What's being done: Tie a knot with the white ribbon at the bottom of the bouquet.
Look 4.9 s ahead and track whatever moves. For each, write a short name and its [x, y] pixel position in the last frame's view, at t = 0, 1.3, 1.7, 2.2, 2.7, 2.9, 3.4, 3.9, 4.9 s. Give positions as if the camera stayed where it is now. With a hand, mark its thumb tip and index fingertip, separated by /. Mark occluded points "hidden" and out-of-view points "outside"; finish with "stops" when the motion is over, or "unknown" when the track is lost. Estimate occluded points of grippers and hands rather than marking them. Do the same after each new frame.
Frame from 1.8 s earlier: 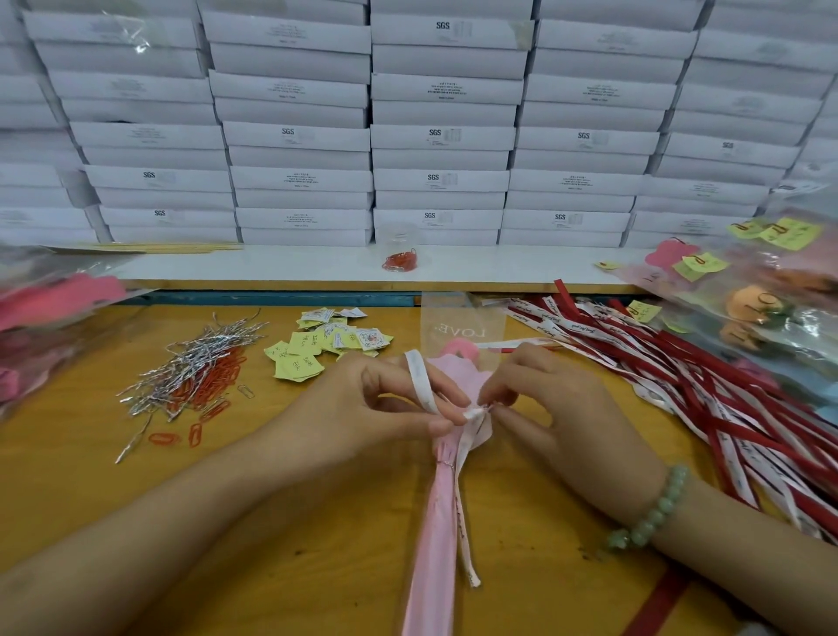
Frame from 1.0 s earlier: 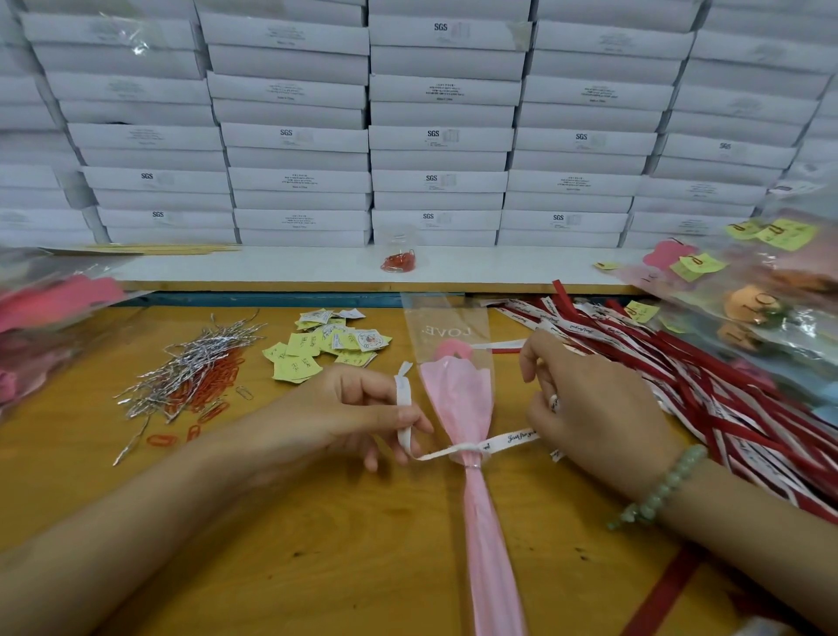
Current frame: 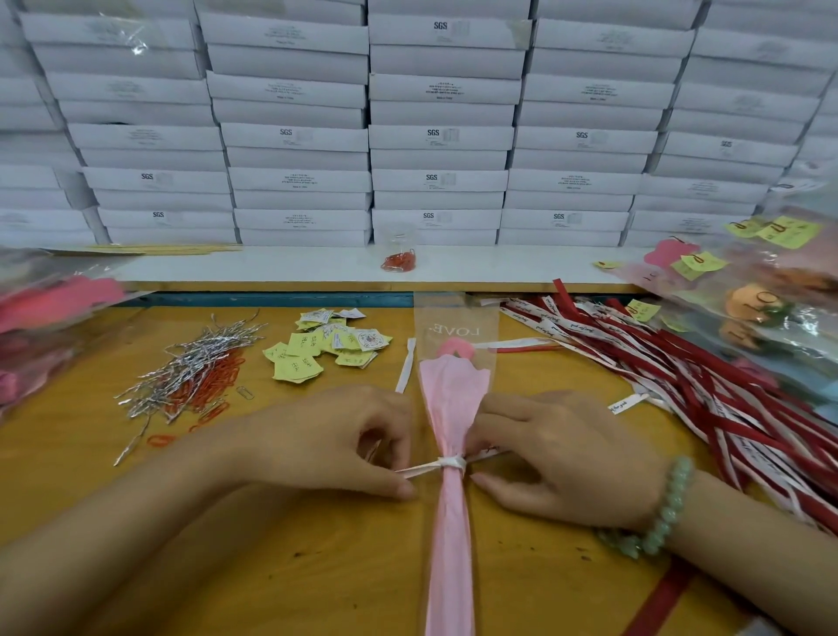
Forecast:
pink rose bouquet in pink and clear wrapping: [453, 426] [440, 430] [437, 437] [440, 436] [435, 450] [434, 456] [445, 438] [447, 430] [452, 437]
white ribbon with black lettering: [452, 462] [440, 456] [444, 430] [447, 436] [453, 437] [446, 446] [450, 442] [449, 433] [459, 446]
left hand: [425, 492]/[404, 487] [435, 414]/[466, 401] [447, 422]/[464, 446] [430, 422]/[464, 393] [455, 437]/[459, 455] [461, 426]/[479, 440] [457, 412]/[463, 451] [448, 423]/[444, 413] [465, 442]/[460, 427]
right hand: [470, 476]/[468, 464] [463, 438]/[479, 428] [492, 365]/[465, 388] [460, 417]/[459, 405] [481, 381]/[459, 384] [477, 387]/[456, 386] [459, 427]/[467, 428] [470, 413]/[472, 416] [448, 447]/[449, 415]

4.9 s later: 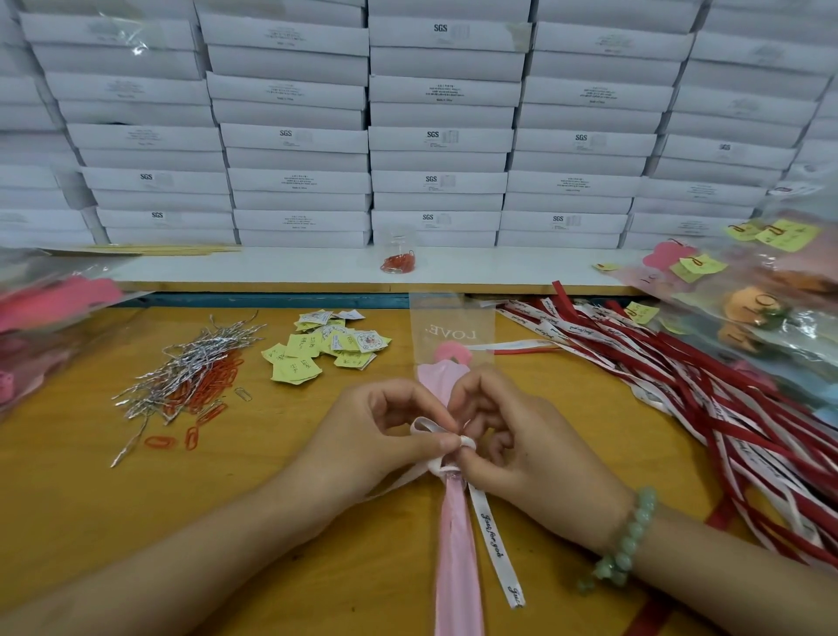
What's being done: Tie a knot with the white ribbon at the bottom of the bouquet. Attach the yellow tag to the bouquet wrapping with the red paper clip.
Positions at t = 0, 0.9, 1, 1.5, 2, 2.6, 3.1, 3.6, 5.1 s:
pink rose bouquet in pink and clear wrapping: [450, 439] [457, 426] [461, 424] [474, 431] [476, 433] [471, 467] [455, 520] [456, 541] [456, 541]
white ribbon with black lettering: [458, 449] [463, 448] [464, 450] [489, 467] [489, 474] [489, 474] [489, 474] hidden hidden
left hand: [464, 444]/[459, 429] [456, 449]/[461, 436] [452, 454]/[450, 433] [444, 508]/[442, 478] [425, 403]/[447, 394] [308, 351]/[313, 350] [315, 376]/[301, 370] [306, 348]/[296, 362] unknown
right hand: [447, 449]/[448, 416] [464, 432]/[469, 417] [474, 437]/[480, 417] [522, 442]/[528, 426] [507, 377]/[492, 381] [493, 406]/[478, 446] [490, 486]/[460, 528] [543, 412]/[536, 445] [492, 389]/[480, 384]

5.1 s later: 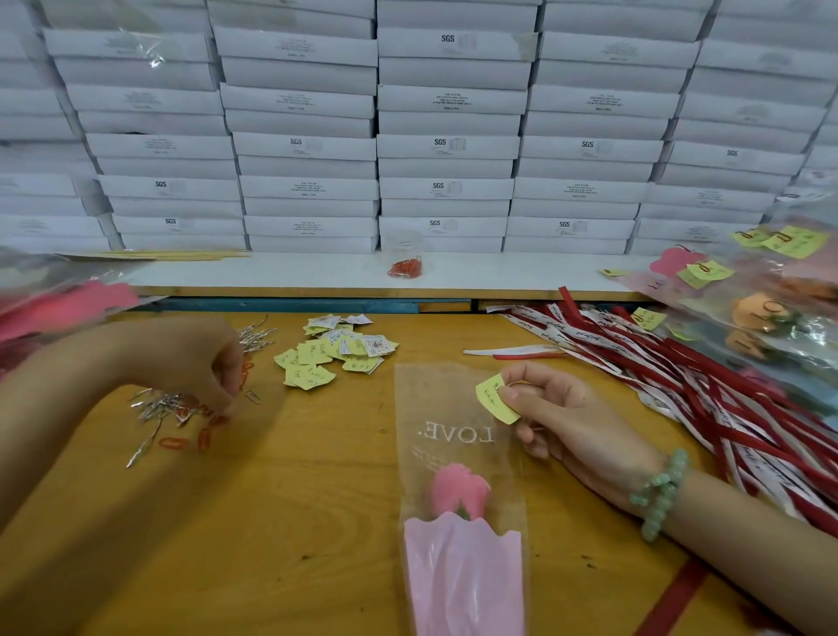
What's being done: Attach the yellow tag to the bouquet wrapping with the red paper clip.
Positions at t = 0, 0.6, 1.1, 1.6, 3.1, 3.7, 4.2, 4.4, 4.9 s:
pink rose bouquet in pink and clear wrapping: [462, 544] [462, 544] [462, 544] [462, 544] [462, 544] [462, 544] [464, 552] [463, 551] [457, 560]
yellow paper tag: [496, 399] [496, 402] [495, 403] [493, 406] [493, 373] [454, 366] [449, 376] [450, 381] [443, 383]
red paper clip: [219, 418] [230, 405] [238, 393] hidden [385, 376] [382, 374] [403, 356] [406, 347] [434, 362]
right hand: [499, 394]/[487, 389] [494, 396]/[485, 393] [494, 397]/[482, 394] [492, 399]/[481, 395] [491, 356]/[486, 372] [448, 348]/[454, 361] [442, 360]/[449, 372] [440, 368]/[451, 357] [430, 370]/[439, 368]

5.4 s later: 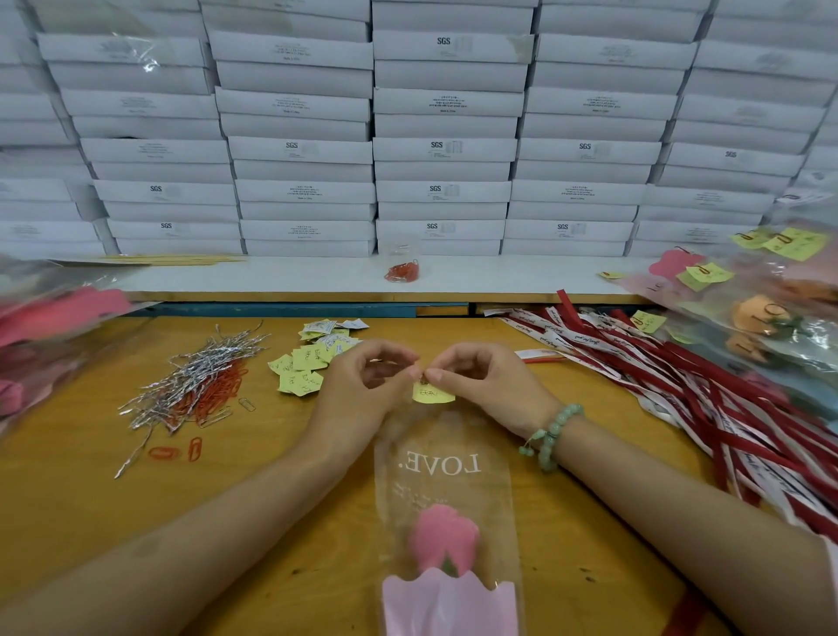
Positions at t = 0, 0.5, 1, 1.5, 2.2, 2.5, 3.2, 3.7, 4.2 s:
red paper clip: [423, 376] [435, 354] [430, 362] [451, 353] [440, 361] [439, 355] [439, 370] [436, 375] [433, 386]
left hand: [419, 366]/[421, 357] [428, 382]/[433, 364] [426, 384]/[435, 368] [426, 383]/[435, 369] [430, 385]/[437, 371] [429, 383]/[437, 370] [427, 390]/[433, 376] [425, 387]/[425, 378] [421, 381]/[422, 375]
right hand: [425, 371]/[420, 375] [442, 352]/[437, 354] [434, 366]/[423, 364] [453, 337]/[446, 343] [445, 350]/[443, 350] [444, 347]/[447, 345] [440, 357]/[446, 343] [434, 361]/[439, 350] [428, 373]/[435, 356]

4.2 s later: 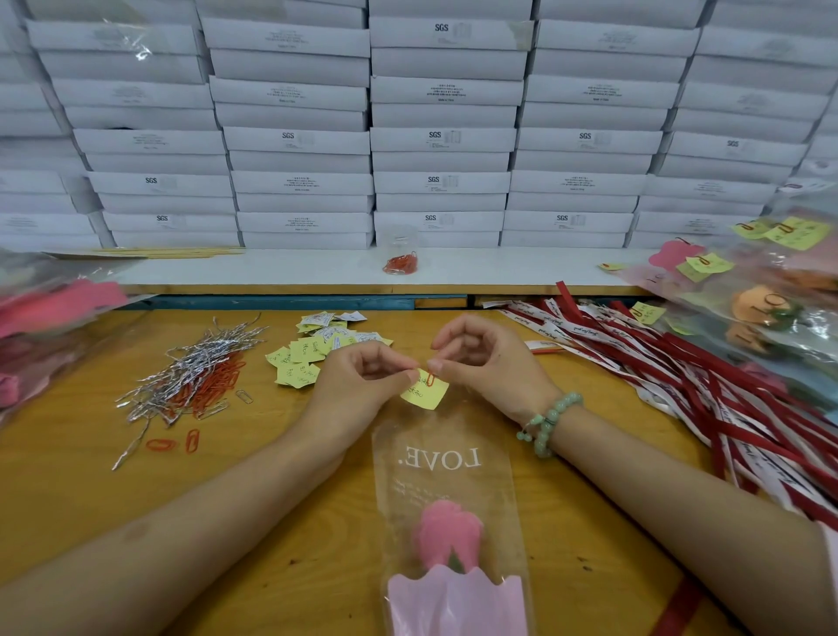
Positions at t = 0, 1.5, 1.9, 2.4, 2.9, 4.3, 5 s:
pink rose bouquet in pink and clear wrapping: [453, 577] [452, 569] [455, 565] [455, 566] [436, 570] [443, 575] [440, 567]
left hand: [419, 372]/[420, 367] [402, 360]/[416, 354] [404, 358]/[421, 355] [416, 366]/[415, 360] [417, 372]/[417, 362] [423, 378]/[421, 366] [407, 364]/[414, 351]
right hand: [426, 365]/[433, 347] [473, 578]/outside [443, 361]/[442, 348] [416, 369]/[419, 367] [418, 359]/[420, 366] [425, 348]/[424, 353] [458, 276]/[456, 306]

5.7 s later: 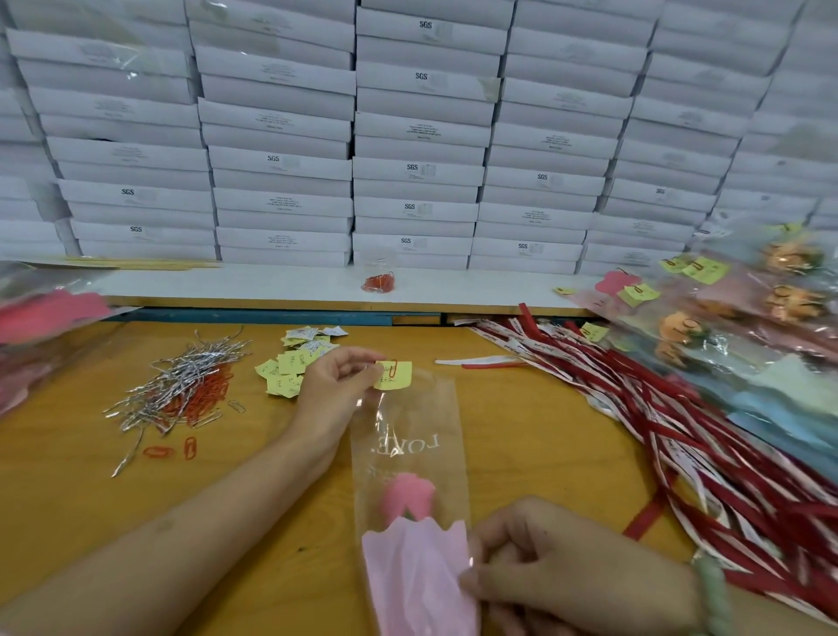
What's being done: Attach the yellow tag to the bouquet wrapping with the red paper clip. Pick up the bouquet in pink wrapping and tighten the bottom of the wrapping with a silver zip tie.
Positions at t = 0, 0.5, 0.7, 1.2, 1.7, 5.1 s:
pink rose bouquet in pink and clear wrapping: [415, 540] hidden hidden hidden [746, 221] [746, 221]
yellow paper tag: [394, 375] hidden hidden hidden [729, 186] [729, 186]
red paper clip: [392, 370] hidden hidden hidden [727, 184] [727, 184]

